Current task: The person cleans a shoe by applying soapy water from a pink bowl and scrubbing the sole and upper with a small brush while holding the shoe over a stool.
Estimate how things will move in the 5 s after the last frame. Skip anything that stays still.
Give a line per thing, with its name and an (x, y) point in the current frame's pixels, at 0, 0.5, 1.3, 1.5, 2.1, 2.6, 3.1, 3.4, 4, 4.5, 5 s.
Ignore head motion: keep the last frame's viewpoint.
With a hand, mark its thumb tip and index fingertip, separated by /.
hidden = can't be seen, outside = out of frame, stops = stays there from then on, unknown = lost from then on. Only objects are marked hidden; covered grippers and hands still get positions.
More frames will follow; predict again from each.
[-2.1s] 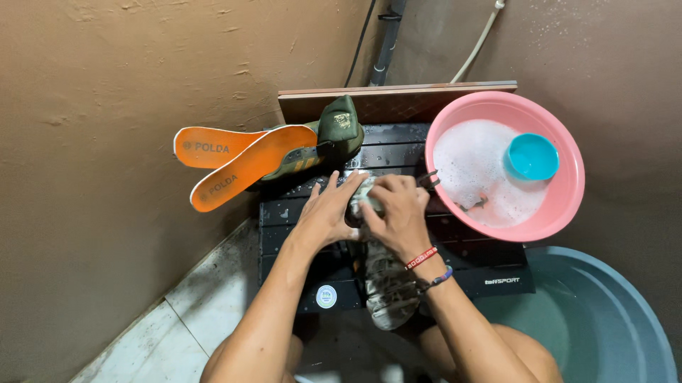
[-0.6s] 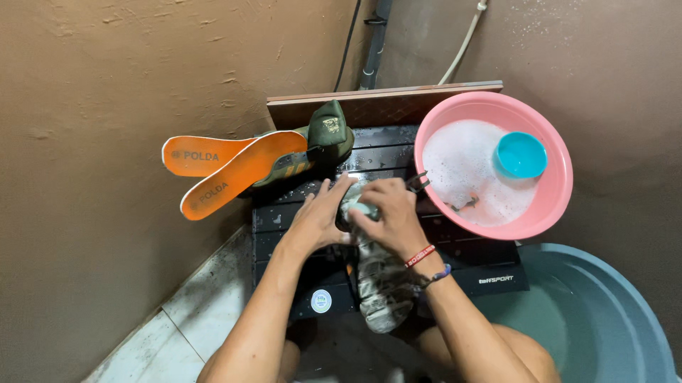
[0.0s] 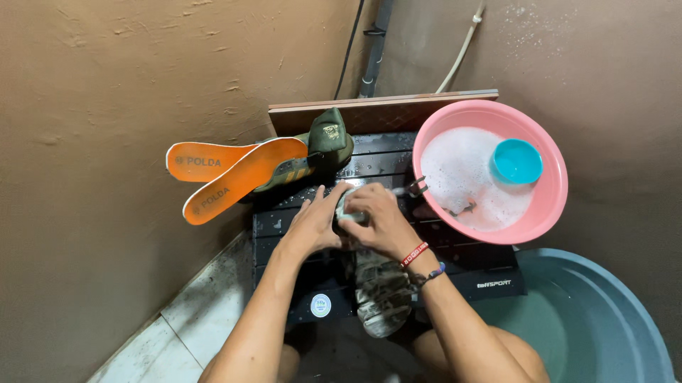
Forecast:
olive green sneaker with orange stripes: (377, 271) (377, 260) (395, 262) (401, 270) (386, 270) (387, 266) (379, 265) (377, 275) (393, 246) (375, 234) (386, 244)
light blue scrub brush: (350, 210) (407, 180) (421, 196) (420, 203) (400, 221) (402, 222) (399, 234) (403, 246) (436, 205) (413, 219) (424, 203)
left hand: (349, 249)/(352, 191) (375, 223)/(350, 184) (390, 228)/(375, 189) (383, 230)/(383, 204) (376, 245)/(381, 202) (374, 234)/(381, 188) (367, 258)/(391, 197) (382, 260)/(391, 202) (389, 258)/(403, 184) (372, 252)/(375, 182) (387, 269)/(394, 201)
right hand: (339, 221)/(348, 220) (401, 172)/(406, 177) (428, 174)/(417, 184) (424, 182)/(413, 190) (381, 230)/(398, 232) (381, 223)/(398, 231) (382, 234)/(398, 235) (376, 249)/(396, 246) (425, 191)/(427, 195) (393, 219)/(402, 213) (405, 204)/(410, 198)

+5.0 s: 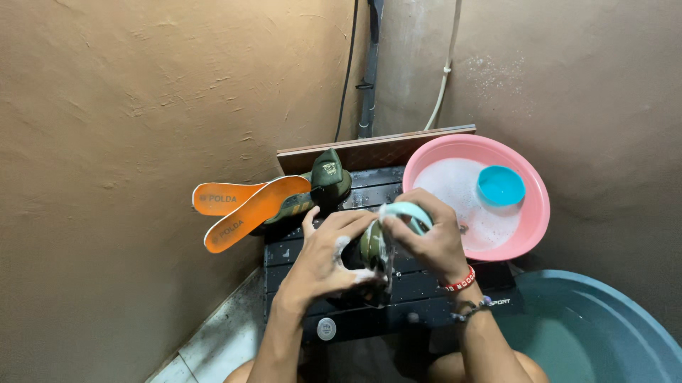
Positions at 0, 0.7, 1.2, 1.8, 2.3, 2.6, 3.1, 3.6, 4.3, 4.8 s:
olive green sneaker with orange stripes: (374, 255) (356, 244) (357, 257) (347, 255) (343, 260) (330, 233) (343, 241) (342, 234) (350, 226) (359, 237)
light blue scrub brush: (403, 218) (395, 218) (386, 223) (376, 241) (371, 240) (353, 263) (372, 229) (401, 230) (384, 235) (420, 216)
left hand: (376, 278)/(379, 218) (332, 254)/(354, 207) (361, 249)/(355, 224) (354, 253)/(333, 215) (357, 261)/(346, 226) (322, 228)/(307, 204) (355, 242)/(333, 216) (344, 224)/(314, 217) (355, 233)/(327, 223) (368, 245)/(346, 210)
right hand: (386, 219)/(392, 215) (383, 217)/(388, 212) (370, 222)/(383, 215) (358, 241)/(368, 234) (358, 238)/(368, 237) (342, 268)/(351, 261) (360, 224)/(375, 234) (393, 225)/(402, 227) (370, 228)/(385, 235) (407, 208)/(418, 206)

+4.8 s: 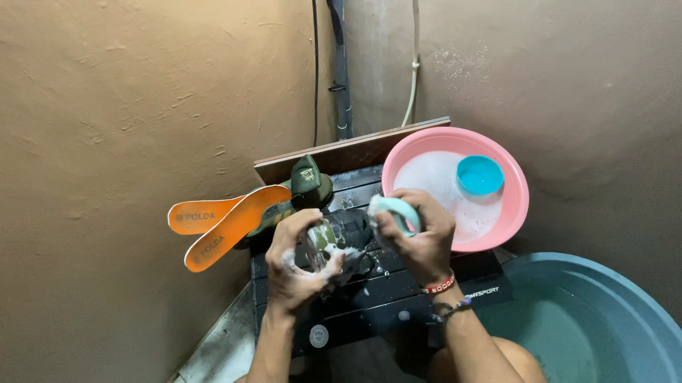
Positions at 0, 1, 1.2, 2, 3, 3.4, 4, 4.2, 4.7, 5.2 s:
olive green sneaker with orange stripes: (334, 243) (321, 268) (325, 270) (321, 269) (314, 234) (313, 225) (314, 236) (314, 234) (306, 227) (312, 230)
light blue scrub brush: (392, 216) (345, 240) (349, 237) (352, 237) (371, 221) (346, 230) (336, 232) (343, 232) (342, 227) (353, 228)
left hand: (343, 249)/(318, 217) (309, 242)/(315, 231) (316, 244)/(320, 234) (296, 246)/(308, 237) (303, 220)/(271, 194) (314, 219)/(270, 199) (309, 225)/(280, 210) (308, 218)/(278, 203) (308, 228)/(273, 210) (322, 234)/(289, 216)
right hand: (377, 209)/(390, 205) (334, 240)/(347, 239) (338, 233)/(350, 235) (337, 232)/(347, 234) (379, 195)/(377, 218) (336, 225)/(346, 226) (324, 228)/(338, 231) (344, 230)/(354, 233) (329, 230)/(348, 204) (338, 235)/(360, 204)

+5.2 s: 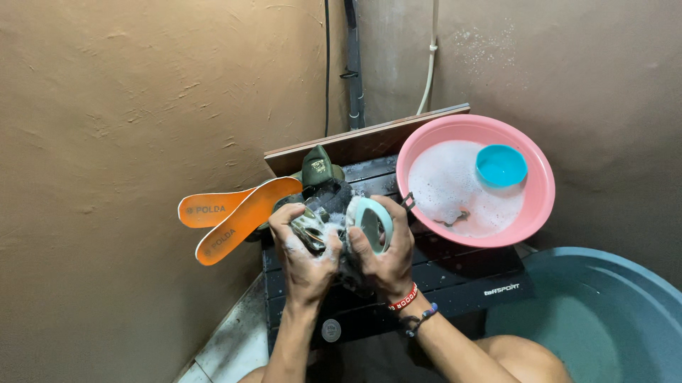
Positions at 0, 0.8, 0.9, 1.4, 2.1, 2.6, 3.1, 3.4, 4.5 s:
olive green sneaker with orange stripes: (325, 226) (312, 220) (314, 221) (337, 229) (339, 231) (338, 229) (320, 217) (320, 214) (326, 211)
light blue scrub brush: (368, 223) (352, 244) (358, 235) (378, 212) (374, 210) (388, 207) (362, 215) (356, 215) (356, 214)
left hand: (335, 230)/(301, 210) (317, 221)/(284, 204) (312, 217)/(281, 199) (338, 221)/(319, 194) (338, 224)/(310, 206) (326, 224)/(297, 185) (315, 218)/(288, 182) (321, 218)/(297, 183) (327, 217)/(312, 186)
right hand: (352, 230)/(375, 198) (337, 250)/(355, 221) (344, 234)/(364, 210) (362, 210)/(374, 190) (363, 208)/(367, 193) (371, 202)/(384, 189) (354, 215)/(366, 195) (345, 218)/(357, 199) (338, 221)/(352, 201)

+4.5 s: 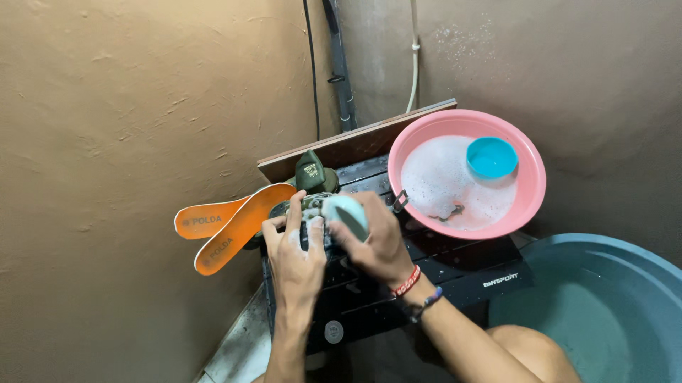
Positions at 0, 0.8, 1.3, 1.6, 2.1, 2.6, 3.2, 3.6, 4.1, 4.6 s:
olive green sneaker with orange stripes: (317, 215) (307, 243) (329, 277) (333, 273) (327, 262) (326, 275) (334, 270) (333, 269) (339, 261) (337, 264)
light blue scrub brush: (345, 216) (354, 213) (385, 203) (386, 212) (320, 278) (331, 255) (357, 222) (358, 224) (378, 211) (370, 217)
left hand: (318, 221)/(301, 191) (300, 231)/(261, 221) (306, 302)/(278, 292) (315, 283)/(283, 285) (306, 274)/(301, 270) (310, 275)/(308, 267) stops
right hand: (328, 223)/(341, 204) (342, 217)/(352, 199) (371, 202)/(387, 185) (373, 215)/(387, 196) (332, 295)/(317, 266) (345, 272)/(325, 244) (358, 241)/(350, 211) (359, 237)/(356, 210) (370, 214)/(381, 197) (364, 221)/(373, 202)

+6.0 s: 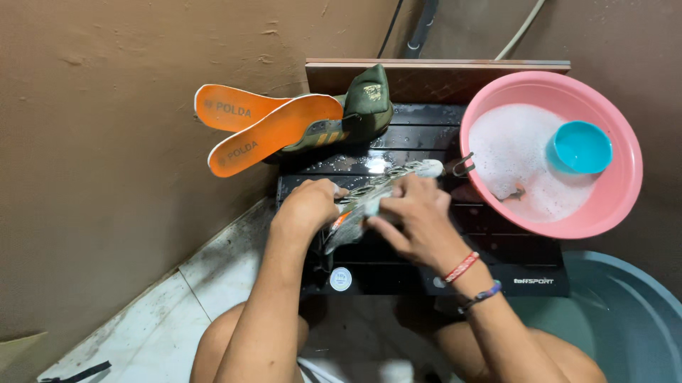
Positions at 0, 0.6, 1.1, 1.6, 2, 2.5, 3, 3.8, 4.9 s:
olive green sneaker with orange stripes: (360, 205) (363, 206) (366, 200) (374, 196) (372, 208) (395, 195) (392, 162) (398, 178) (390, 180)
light blue scrub brush: (377, 206) (390, 199) (372, 227) (356, 232) (422, 173) (470, 166) (523, 158) (506, 156) (432, 163)
left hand: (333, 208)/(339, 195) (331, 209)/(341, 192) (330, 208)/(341, 193) (329, 208)/(340, 193) (335, 213)/(346, 192) (393, 212)/(387, 171) (378, 180)/(378, 139) (408, 174)/(373, 121) (390, 141)/(396, 117)
right hand: (370, 224)/(390, 219) (380, 214)/(401, 211) (354, 246)/(374, 241) (348, 257)/(369, 252) (411, 179)/(428, 184) (501, 139)/(495, 164) (536, 141)/(528, 143) (512, 141)/(504, 144) (409, 191)/(425, 204)

